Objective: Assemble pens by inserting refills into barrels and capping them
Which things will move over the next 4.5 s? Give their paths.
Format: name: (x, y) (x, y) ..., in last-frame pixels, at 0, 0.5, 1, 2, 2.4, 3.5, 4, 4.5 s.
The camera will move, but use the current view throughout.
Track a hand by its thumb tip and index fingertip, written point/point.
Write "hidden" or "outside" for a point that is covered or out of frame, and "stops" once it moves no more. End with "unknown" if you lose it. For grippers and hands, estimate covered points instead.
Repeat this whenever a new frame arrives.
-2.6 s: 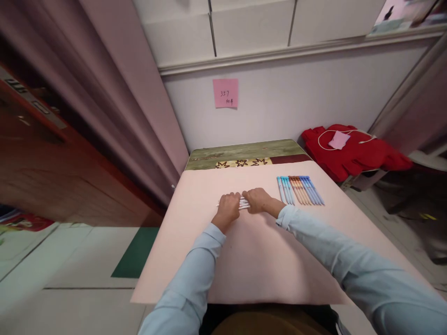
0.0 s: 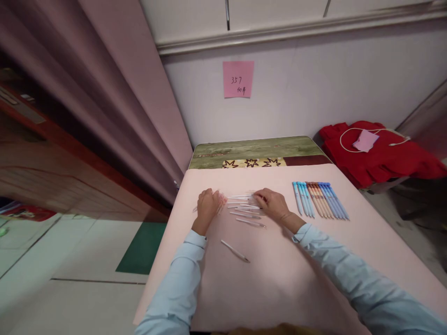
left hand: (217, 192)/(216, 194) (198, 206)/(193, 202) (205, 207)/(202, 200) (205, 206)/(203, 200) (206, 206)/(203, 200) (244, 227)/(242, 197) (231, 227)/(235, 224) (234, 240)/(236, 213)
right hand: (257, 196)/(255, 195) (253, 191)/(249, 193) (256, 189)/(252, 191) (248, 167)/(247, 168) (252, 165)/(248, 169) (254, 232)/(254, 196) (254, 234)/(257, 222) (262, 233)/(264, 232)

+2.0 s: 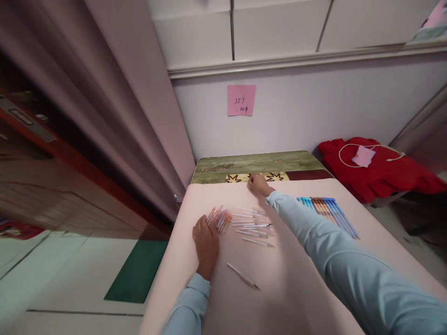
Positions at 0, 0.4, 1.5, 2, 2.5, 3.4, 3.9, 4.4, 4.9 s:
left hand: (210, 224)/(207, 217) (211, 223)/(208, 216) (251, 246)/(249, 213) (239, 247)/(242, 243) (241, 262)/(243, 231) (255, 245)/(256, 207) (248, 241)/(256, 211) (253, 239)/(253, 221) (251, 233)/(249, 230)
right hand: (252, 181)/(251, 182) (256, 180)/(253, 184) (262, 253)/(260, 212) (264, 256)/(266, 241) (272, 254)/(274, 252) (276, 227)/(274, 228) (261, 252)/(258, 208) (262, 253)/(252, 209) (260, 252)/(255, 211)

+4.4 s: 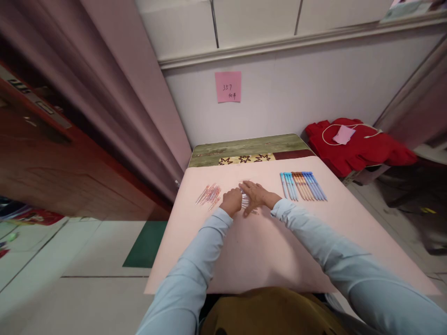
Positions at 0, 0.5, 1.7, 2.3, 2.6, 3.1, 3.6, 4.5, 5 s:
bunch of white pen refills: (244, 199) (244, 198) (241, 196) (241, 195) (239, 194) (231, 190) (226, 194) stops
left hand: (239, 207)/(240, 194) (236, 202)/(236, 200) (238, 202)/(239, 198) (237, 198)/(238, 199) (234, 200)/(237, 200) (228, 194)/(224, 195) (238, 205)/(241, 203) (220, 200)/(221, 201) (212, 198)/(206, 193)
right hand: (245, 217)/(239, 184) (243, 216)/(241, 186) (255, 197)/(252, 195) (253, 194)/(250, 194) (254, 196)/(251, 195) (250, 197)/(250, 196) (250, 210)/(253, 204) (253, 207)/(252, 205) (248, 203)/(248, 201)

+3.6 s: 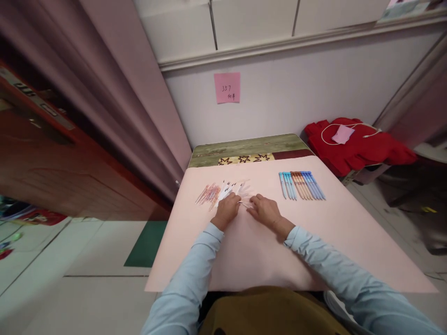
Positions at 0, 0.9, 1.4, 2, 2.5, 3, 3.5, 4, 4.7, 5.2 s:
bunch of pink pen barrels: (209, 195) (209, 195) (209, 195) (210, 193) (207, 192) (207, 194) (210, 194) (218, 193) (219, 189) (218, 187)
left hand: (237, 205)/(240, 202) (219, 199)/(221, 201) (211, 197)/(206, 192) (215, 198)/(205, 190) (218, 205)/(219, 206) (213, 211)/(214, 213) (211, 196)/(204, 191) (228, 216)/(215, 190) (231, 201)/(221, 184) (222, 193)/(211, 184)
right hand: (249, 209)/(251, 203) (252, 206)/(251, 204) (246, 202)/(247, 201) (241, 201)/(245, 186) (242, 199)/(246, 185) (235, 198)/(231, 198) (240, 189)/(243, 181) (235, 205)/(242, 183) (233, 195)/(240, 178) (238, 189)/(242, 178)

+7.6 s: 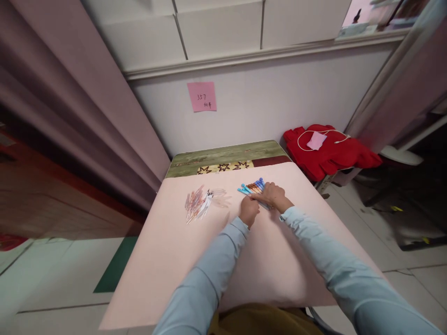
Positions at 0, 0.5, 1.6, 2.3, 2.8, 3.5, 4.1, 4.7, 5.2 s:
bunch of blue and brown pens: (254, 190) (250, 194) (228, 236) (208, 243) (211, 243) (214, 242) (214, 241) (209, 242) (212, 239)
left hand: (259, 201)/(260, 199) (220, 228)/(221, 229) (230, 247)/(228, 224) (206, 250)/(205, 233) (197, 248)/(201, 233) (199, 243)/(204, 237) (196, 240)/(199, 238) (196, 241)/(199, 240) (189, 241)/(192, 240)
right hand: (250, 194)/(267, 188) (253, 204)/(263, 192) (234, 243)/(234, 229) (212, 247)/(210, 230) (222, 245)/(217, 229) (231, 238)/(229, 235) (234, 234)/(230, 226) (208, 235)/(206, 233) (213, 228)/(213, 226)

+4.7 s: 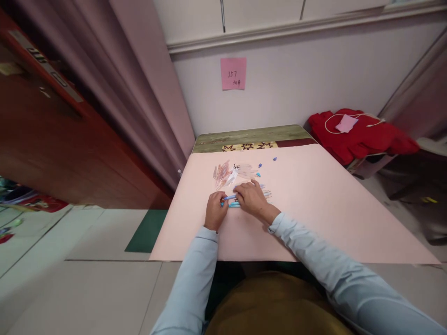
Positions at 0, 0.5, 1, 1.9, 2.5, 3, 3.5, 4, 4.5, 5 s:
bunch of blue and brown pens: (241, 198) (243, 195) (250, 195) (250, 195) (250, 195) (245, 198) (248, 198) (254, 198) stops
dark blue pen cap: (275, 159) (275, 159) (269, 158) (267, 175) hidden hidden hidden hidden hidden hidden
light blue pen cap: (258, 175) (258, 175) (258, 175) (233, 187) (215, 196) hidden hidden hidden hidden hidden
left hand: (226, 201)/(228, 199) (219, 200)/(222, 199) (220, 195)/(222, 197) (199, 194)/(203, 191) (207, 194)/(213, 192) (227, 199)/(223, 190) (229, 198)/(228, 189) (255, 210)/(252, 195) (256, 213)/(254, 199) (246, 190)/(247, 184)
right hand: (238, 195)/(235, 194) (242, 189)/(241, 189) (270, 156)/(270, 158) (269, 177)/(267, 176) (219, 197)/(215, 195) (251, 196)/(250, 188) (255, 194)/(253, 186) (258, 189)/(254, 189) (258, 195)/(258, 197) (260, 191)/(257, 192)

